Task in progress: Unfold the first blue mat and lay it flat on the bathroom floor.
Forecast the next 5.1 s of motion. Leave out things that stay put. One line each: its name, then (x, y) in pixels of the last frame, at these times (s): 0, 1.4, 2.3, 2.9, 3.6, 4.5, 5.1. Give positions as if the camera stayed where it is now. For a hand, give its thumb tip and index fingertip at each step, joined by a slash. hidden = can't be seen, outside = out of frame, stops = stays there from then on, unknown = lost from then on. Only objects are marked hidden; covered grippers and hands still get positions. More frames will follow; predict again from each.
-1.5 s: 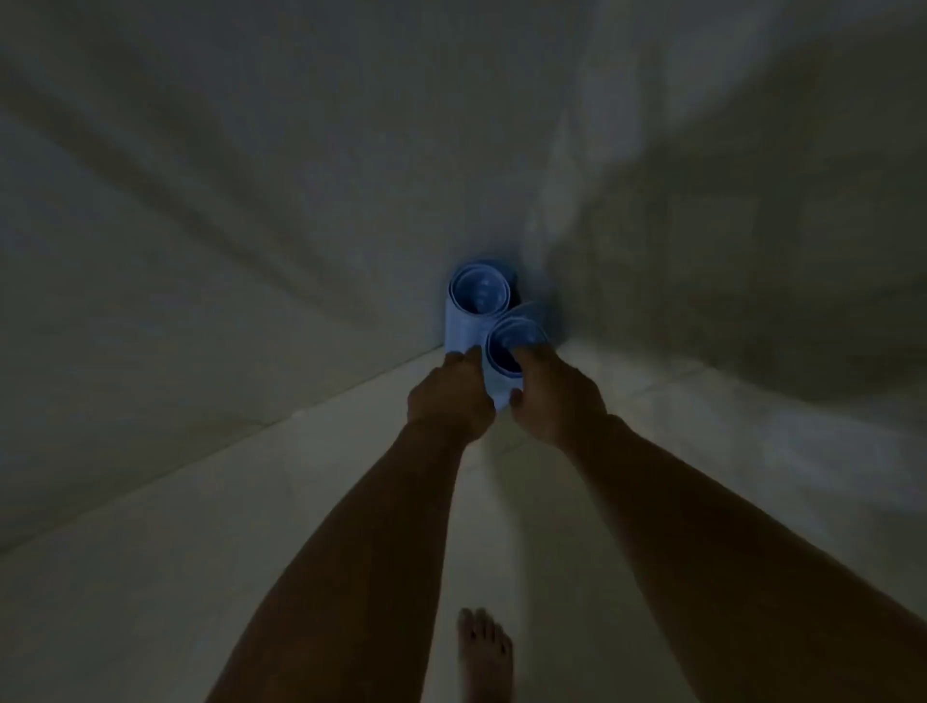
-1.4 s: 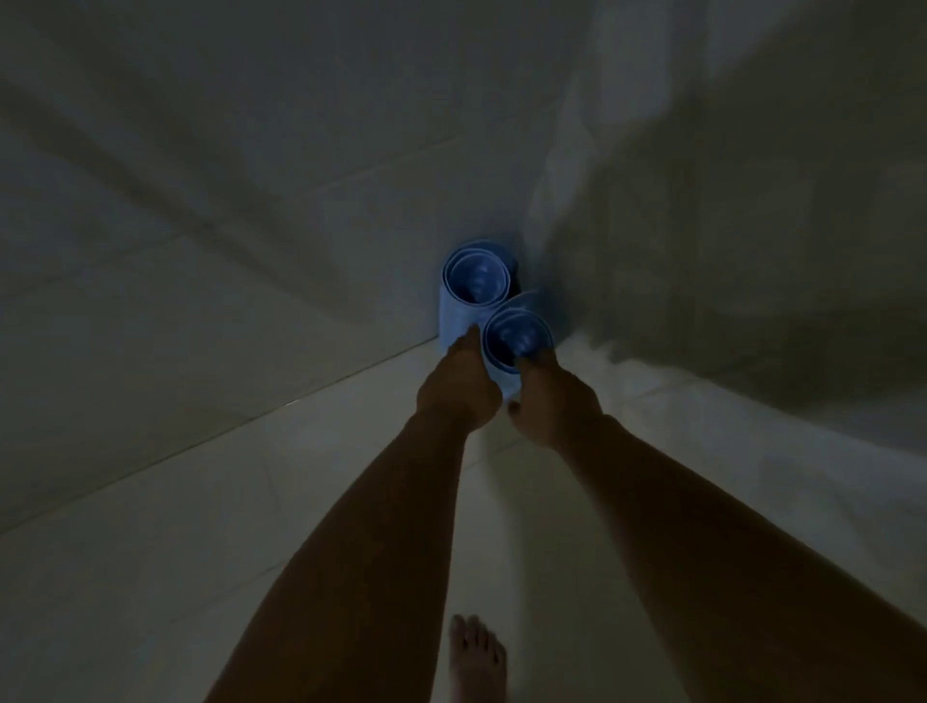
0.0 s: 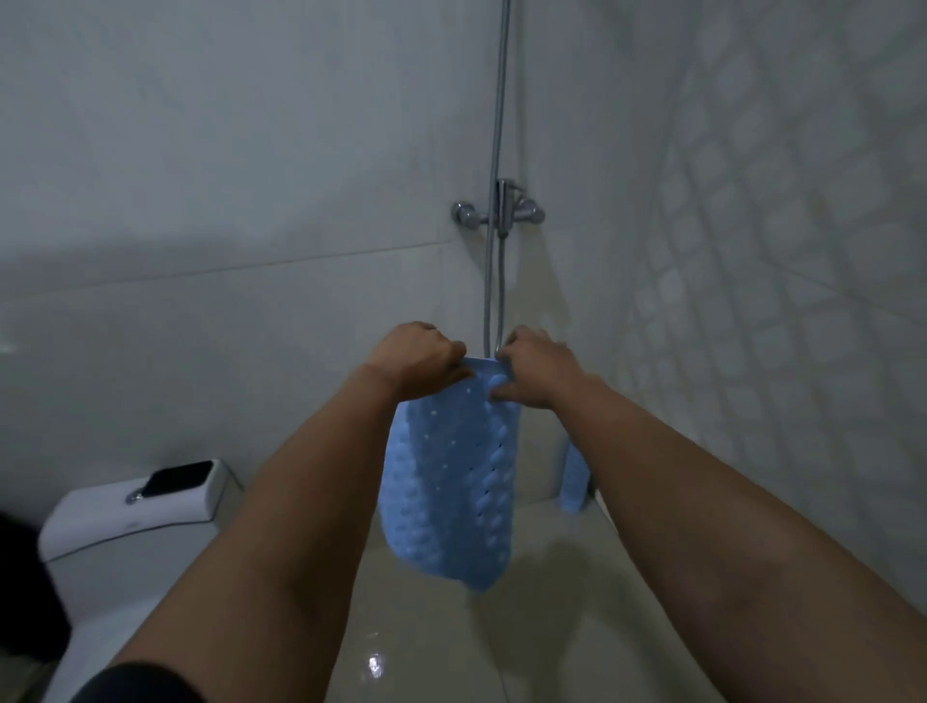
blue rubber bath mat: (450, 471) (484, 619) (462, 632) stops
left hand: (470, 367)/(445, 358) (409, 545)/(400, 557) (435, 613)/(420, 598) (417, 662)/(394, 637) (421, 621)/(397, 600) (431, 621)/(407, 606) (404, 632)/(384, 615)
right hand: (489, 394)/(497, 367) (573, 550)/(580, 564) (476, 597)/(481, 588) (460, 645)/(471, 620) (443, 612)/(471, 583) (452, 623)/(476, 592) (448, 622)/(477, 599)

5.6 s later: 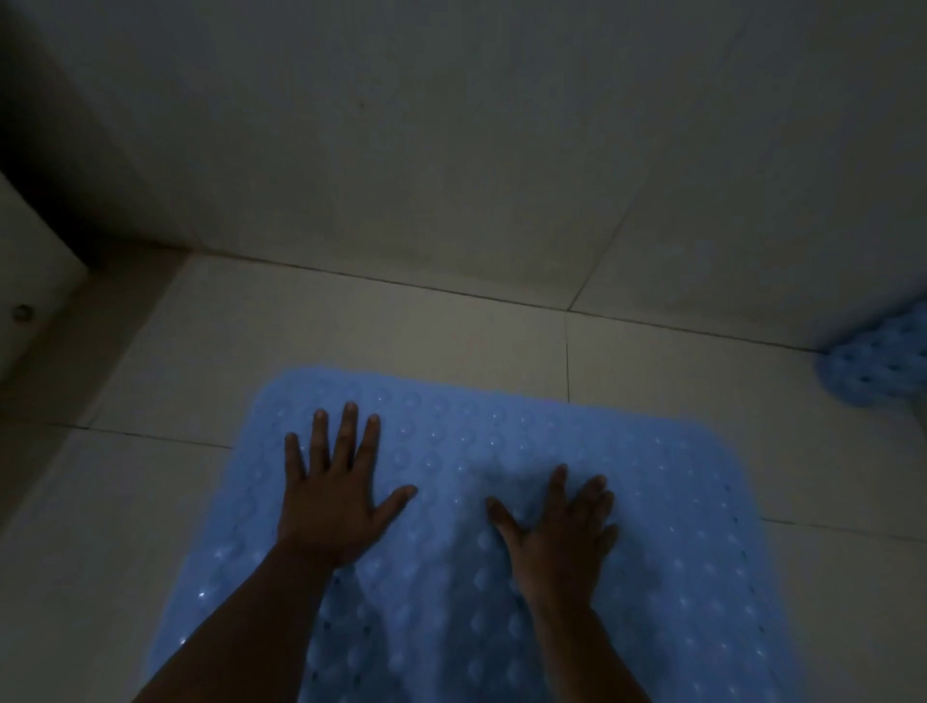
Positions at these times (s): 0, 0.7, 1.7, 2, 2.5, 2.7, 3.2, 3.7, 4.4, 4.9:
left hand: (408, 483)/(370, 417) (367, 432)/(344, 372) (347, 401)/(337, 362) (313, 390)/(317, 349) (282, 388)/(282, 354) (281, 387)/(278, 353) (369, 404)/(371, 363) (463, 437)/(442, 389) (428, 398)/(430, 358) (440, 411)/(431, 376)
right hand: (492, 496)/(564, 471) (503, 451)/(553, 429) (389, 371)/(416, 350) (357, 387)/(372, 364) (314, 422)/(361, 376) (308, 424)/(359, 374) (426, 365)/(428, 376) (491, 381)/(489, 375) (483, 395)/(494, 376) (451, 436)/(484, 395)

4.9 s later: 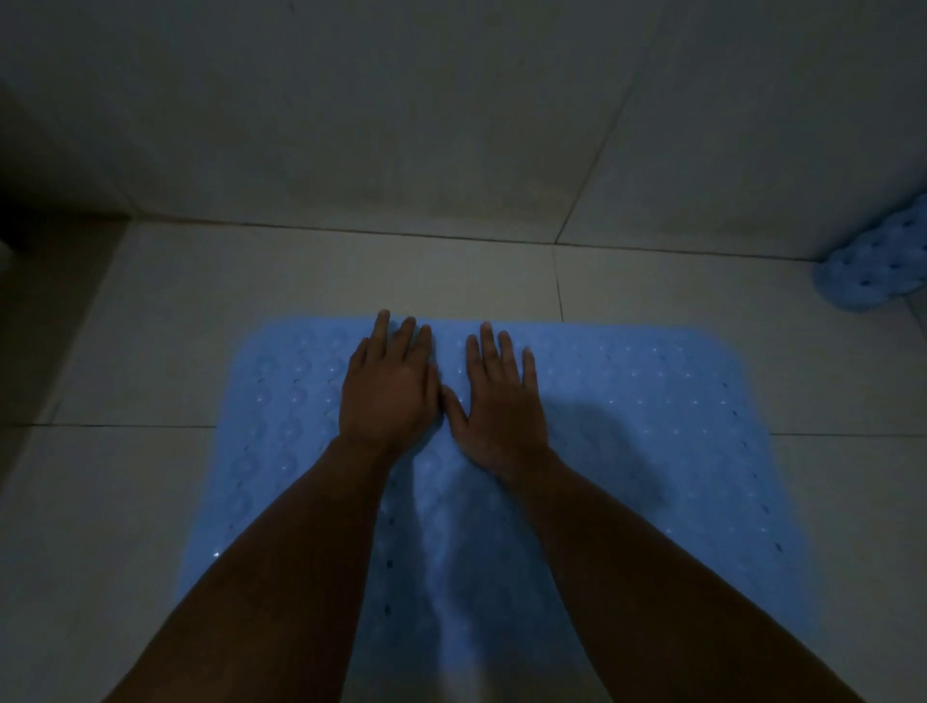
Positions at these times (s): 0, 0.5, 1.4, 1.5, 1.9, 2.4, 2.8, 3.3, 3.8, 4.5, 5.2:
left hand: (431, 363)/(418, 327) (415, 349)/(399, 316) (590, 399)/(559, 346) (599, 403)/(561, 347) (597, 395)/(556, 349) (574, 382)/(552, 338) (559, 378)/(537, 336) (636, 367)/(613, 318) (707, 416)/(667, 352) (689, 396)/(666, 356) (663, 392)/(640, 358)
right hand: (446, 388)/(475, 342) (441, 391)/(472, 339) (607, 334)/(602, 329) (610, 337)/(601, 335) (620, 353)/(606, 341) (586, 389)/(594, 354) (572, 399)/(595, 354) (683, 325)/(668, 306) (742, 350)/(731, 326) (709, 372)/(694, 345) (673, 404)/(690, 365)

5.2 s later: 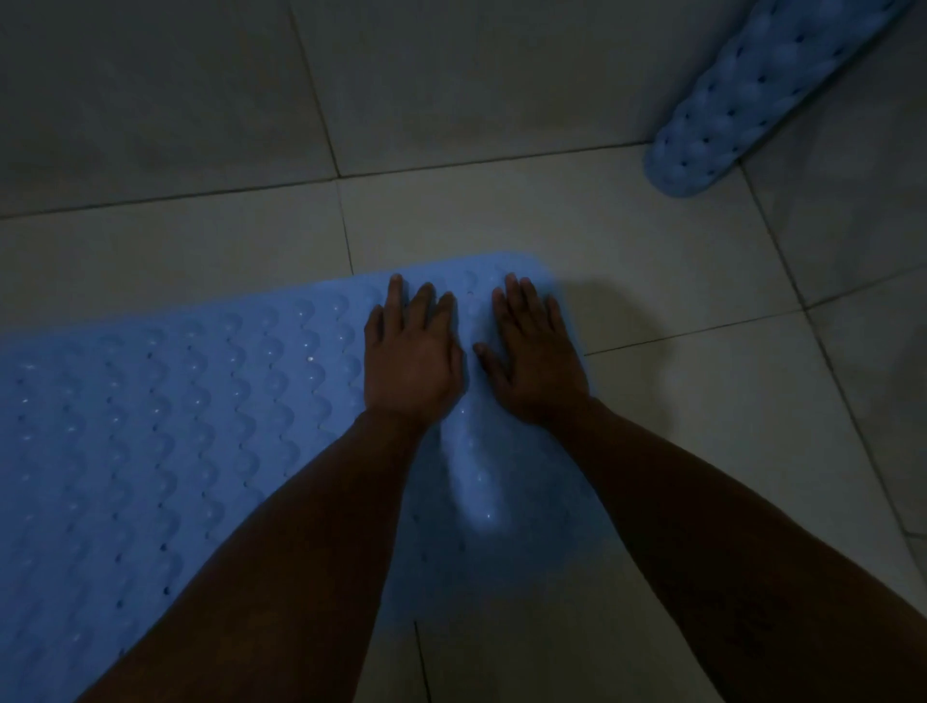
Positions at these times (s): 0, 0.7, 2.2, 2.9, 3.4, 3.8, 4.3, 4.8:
left hand: (453, 340)/(441, 301) (421, 335)/(408, 298) (469, 394)/(425, 334) (294, 395)/(287, 346) (275, 396)/(257, 351) (262, 390)/(248, 347) (360, 432)/(316, 368) (365, 441)/(324, 362)
right hand: (480, 346)/(503, 296) (469, 326)/(499, 285) (477, 301)/(478, 279) (350, 379)/(362, 348) (327, 423)/(357, 359) (328, 414)/(352, 356) (333, 335)/(348, 310) (339, 328)/(354, 292)

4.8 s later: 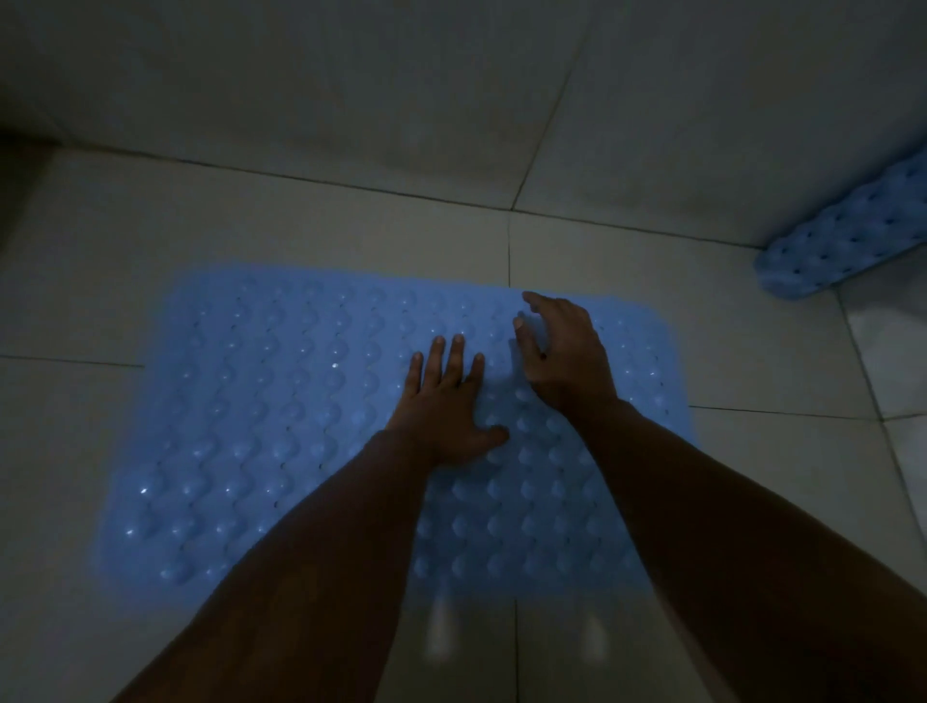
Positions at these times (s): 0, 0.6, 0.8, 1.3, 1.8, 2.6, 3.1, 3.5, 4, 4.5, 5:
left hand: (504, 425)/(477, 351) (342, 360)/(338, 315) (328, 364)/(323, 318) (329, 364)/(325, 321) (403, 391)/(367, 335) (282, 340)/(278, 302) (211, 352)/(209, 312) (205, 334)/(196, 299) (289, 366)/(269, 319) (308, 384)/(266, 327) (141, 338)/(136, 292)
right hand: (521, 323)/(529, 300) (362, 393)/(407, 340) (354, 401)/(408, 343) (353, 372)/(403, 335) (387, 327)/(402, 302) (312, 341)/(335, 319) (246, 401)/(308, 336) (236, 395)/(308, 331) (275, 288)/(306, 279) (315, 300)/(324, 302) (203, 343)/(216, 314)

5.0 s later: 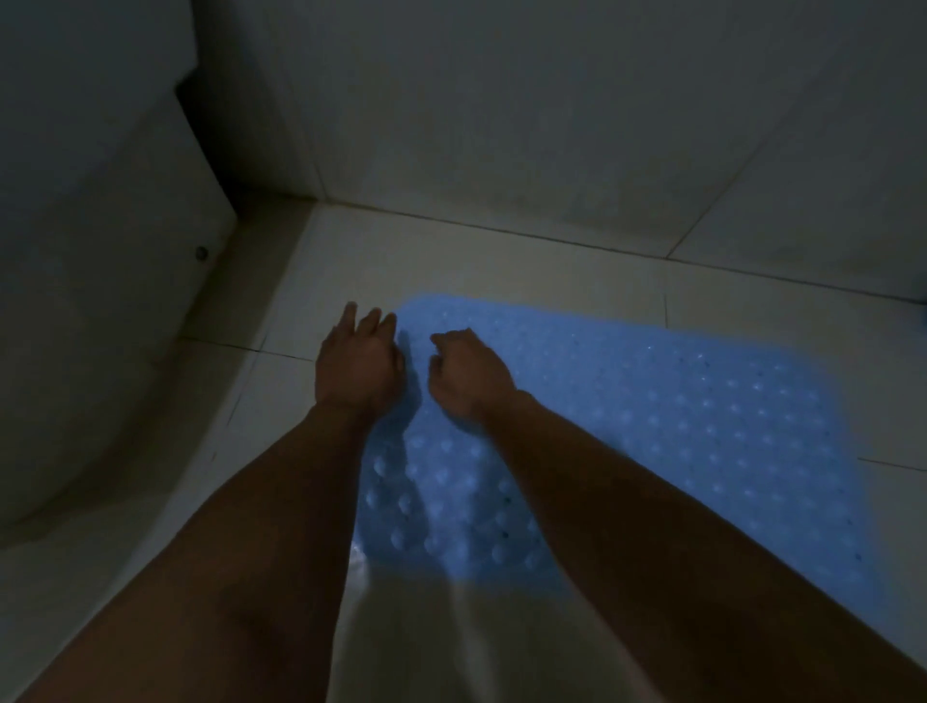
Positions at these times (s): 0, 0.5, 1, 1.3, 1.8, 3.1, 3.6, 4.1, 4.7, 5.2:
left hand: (393, 350)/(386, 315) (338, 359)/(326, 331) (356, 353)/(346, 318) (441, 394)/(430, 355) (482, 432)/(446, 377) (424, 383)/(417, 353) (494, 397)/(483, 365) (591, 456)/(563, 401) (587, 421)/(562, 411) (560, 415)/(547, 382)
right hand: (435, 358)/(437, 336) (365, 407)/(410, 353) (399, 333)/(421, 320) (448, 355)/(462, 337) (479, 364)/(487, 347) (436, 442)/(472, 386) (544, 370)/(558, 334) (605, 385)/(610, 361) (613, 406)/(613, 388) (570, 447)/(597, 402)

